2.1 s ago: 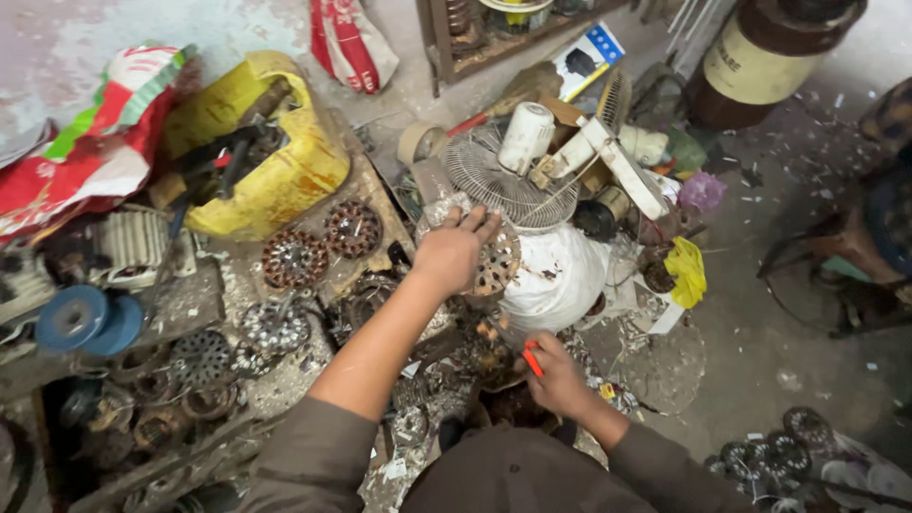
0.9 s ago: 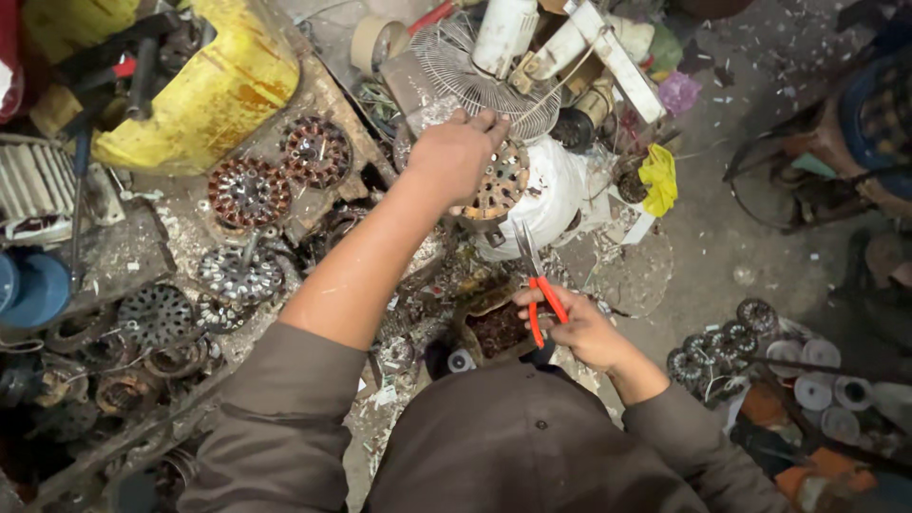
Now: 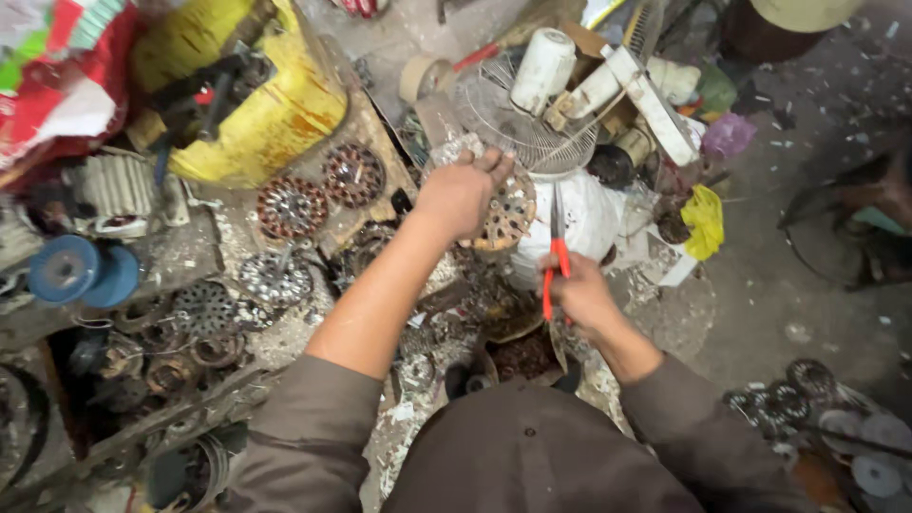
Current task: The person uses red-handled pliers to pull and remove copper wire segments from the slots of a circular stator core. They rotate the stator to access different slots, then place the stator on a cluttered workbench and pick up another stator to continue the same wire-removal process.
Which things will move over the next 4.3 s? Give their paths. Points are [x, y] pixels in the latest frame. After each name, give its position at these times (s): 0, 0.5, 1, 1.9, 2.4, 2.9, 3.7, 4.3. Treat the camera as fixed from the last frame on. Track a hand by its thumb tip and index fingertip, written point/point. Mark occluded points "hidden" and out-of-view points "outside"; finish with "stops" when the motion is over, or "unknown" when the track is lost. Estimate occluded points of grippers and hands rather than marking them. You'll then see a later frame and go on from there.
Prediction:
red-handled pliers: [557, 247] [532, 305] [531, 300] [532, 315] [596, 398] [567, 339] [567, 265] [559, 263]
left hand: [471, 207]/[508, 158] [472, 211]/[509, 162] [479, 212]/[513, 163] [477, 214]/[502, 150] [478, 242]/[497, 153] [484, 260]/[492, 154] [456, 254]/[496, 163] [454, 229]/[498, 168]
right hand: [555, 292]/[544, 267] [530, 352]/[519, 333] [541, 332]/[519, 317] [534, 320]/[536, 311] [608, 411]/[605, 395] [578, 391]/[556, 353] [587, 301]/[565, 285] [587, 285]/[565, 277]

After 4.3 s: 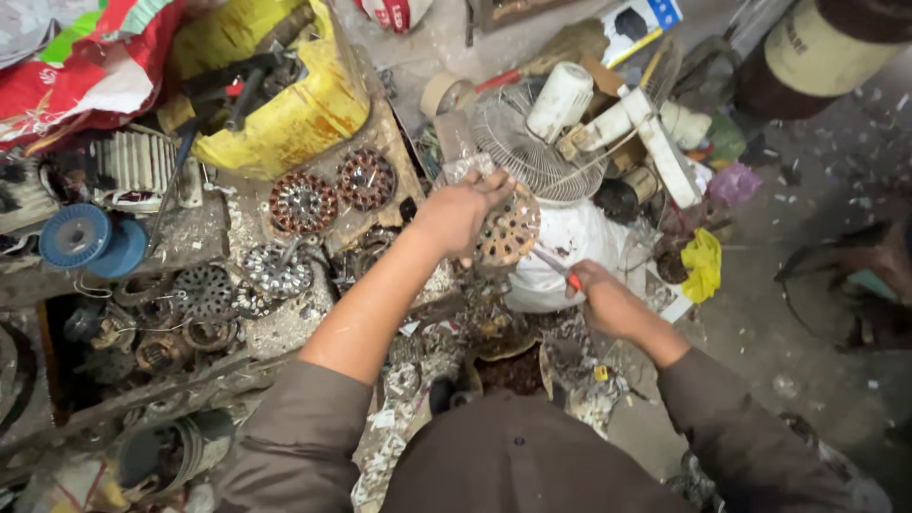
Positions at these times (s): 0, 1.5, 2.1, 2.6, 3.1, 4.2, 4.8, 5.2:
red-handled pliers: [567, 275] [595, 390] [578, 391] [550, 329] [550, 321] [561, 305] [543, 299] [573, 384]
round slotted stator core: [500, 225] [512, 226] [518, 230] [516, 226] [516, 224] [519, 208] [520, 221] [522, 234]
left hand: [467, 232]/[516, 176] [474, 241]/[524, 184] [483, 250]/[518, 203] [483, 252]/[527, 180] [476, 246]/[526, 182] [485, 243]/[534, 173] [484, 232]/[532, 181] [485, 254]/[537, 189]
right hand: [593, 300]/[572, 289] [589, 396]/[586, 376] [585, 427]/[572, 404] [555, 384]/[539, 335] [556, 375]/[541, 333] [555, 354]/[547, 326] [537, 334]/[526, 327] [570, 392]/[569, 379]

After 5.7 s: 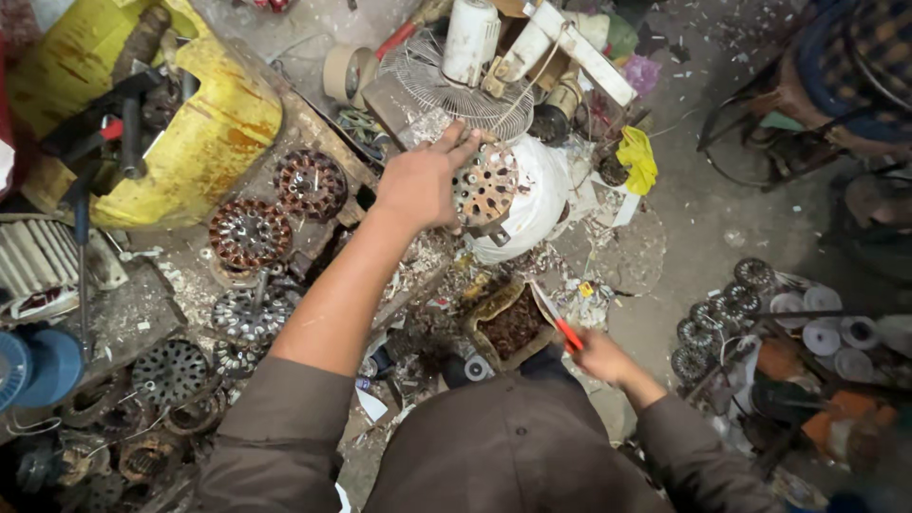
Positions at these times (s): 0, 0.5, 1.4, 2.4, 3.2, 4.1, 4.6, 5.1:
red-handled pliers: [560, 323] [531, 260] [570, 346] [515, 281] [512, 281] [499, 253] stops
left hand: [445, 223]/[478, 132] [445, 228]/[477, 133] [456, 239]/[469, 147] stops
right hand: [572, 357]/[555, 337] [544, 310]/[523, 282] [591, 371]/[580, 353] [535, 327]/[508, 291] [521, 329]/[505, 297] [509, 293]/[490, 269] [513, 283]/[499, 263] [514, 297]/[494, 274]

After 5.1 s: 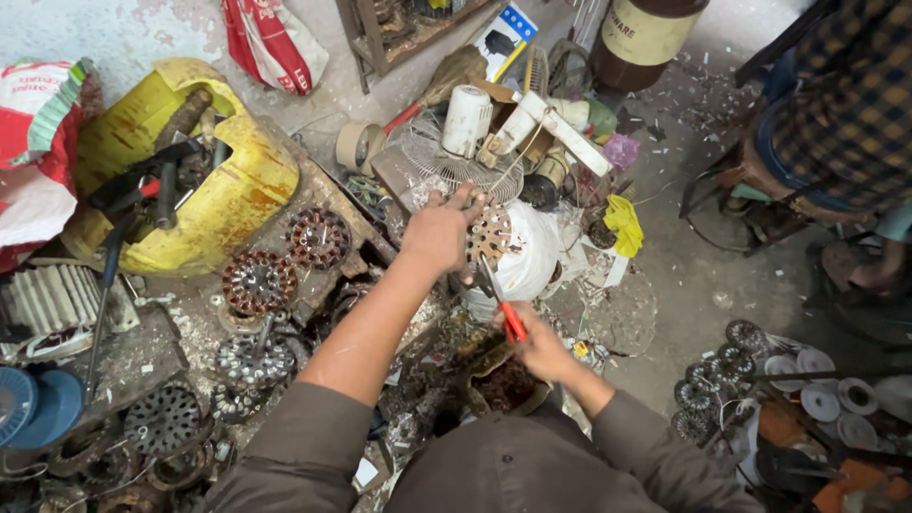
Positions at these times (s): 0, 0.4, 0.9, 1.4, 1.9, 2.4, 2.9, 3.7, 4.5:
red-handled pliers: [504, 306] [504, 303] [513, 304] [576, 400] [579, 386] [522, 334] [517, 331] [504, 316] [518, 308]
left hand: [462, 281]/[480, 196] [469, 278]/[478, 194] [471, 281]/[478, 198] [487, 287]/[483, 201] [465, 288]/[499, 198] [455, 285]/[493, 202] stops
right hand: [519, 344]/[499, 321] [509, 346]/[504, 326] [521, 351]/[507, 326] [589, 413]/[579, 401] [601, 429]/[577, 408] [545, 380]/[513, 346] [532, 383]/[507, 347] [509, 362]/[498, 351] [533, 332]/[523, 321]

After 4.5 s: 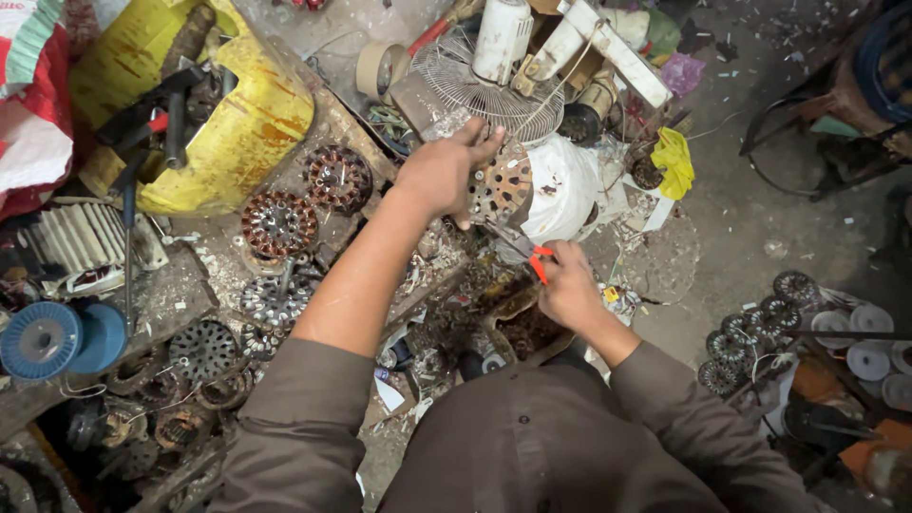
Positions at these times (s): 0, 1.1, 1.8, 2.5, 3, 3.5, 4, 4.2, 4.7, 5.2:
red-handled pliers: [530, 252] [578, 346] [552, 298] [530, 260] [523, 264] [519, 262] [563, 300] [588, 358] [576, 314] [535, 274]
left hand: [455, 230]/[503, 132] [471, 235]/[491, 130] [456, 222]/[501, 126] [459, 225]/[496, 127] [458, 230]/[506, 138] [456, 227]/[500, 134] [461, 223]/[504, 133] [480, 233]/[483, 130] [463, 194]/[502, 140] [454, 231]/[501, 146]
right hand: [545, 278]/[534, 266] [588, 359]/[580, 349] [576, 350]/[546, 316] [541, 294]/[522, 272] [530, 292]/[521, 288] [524, 302]/[521, 286] [574, 309]/[569, 297] [598, 370]/[595, 357] [596, 361]/[567, 326] [553, 323]/[527, 280]

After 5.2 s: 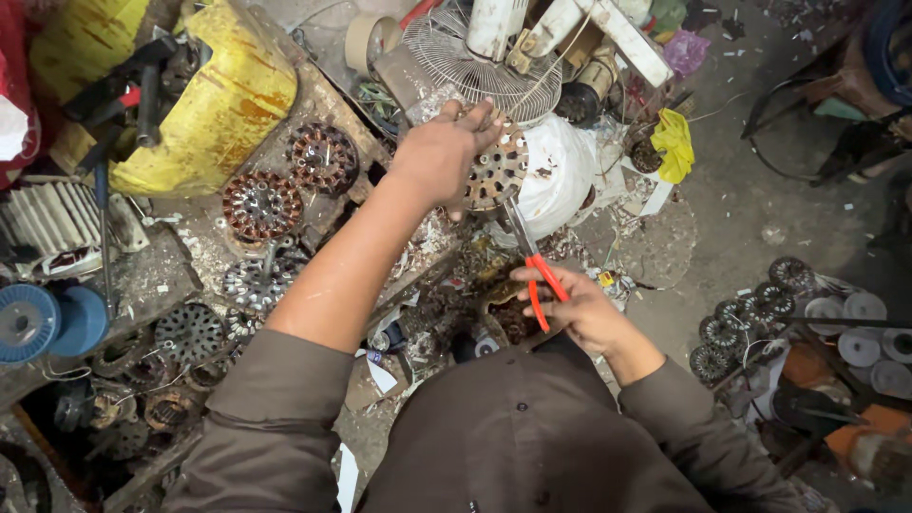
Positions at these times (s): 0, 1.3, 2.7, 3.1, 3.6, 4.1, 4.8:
red-handled pliers: [533, 259] [519, 230] [599, 307] [623, 321] [542, 267] [533, 247] [534, 239]
left hand: [448, 214]/[499, 123] [446, 188]/[499, 123] [462, 196]/[492, 118] [460, 168]/[464, 163] [437, 182]/[485, 102] [440, 199]/[484, 112] [455, 162]/[489, 108]
right hand: [551, 311]/[525, 266] [534, 283]/[533, 264] [594, 317]/[595, 312] [632, 352]/[618, 336] [557, 316]/[529, 288] [551, 289]/[524, 269] [546, 299]/[525, 264]

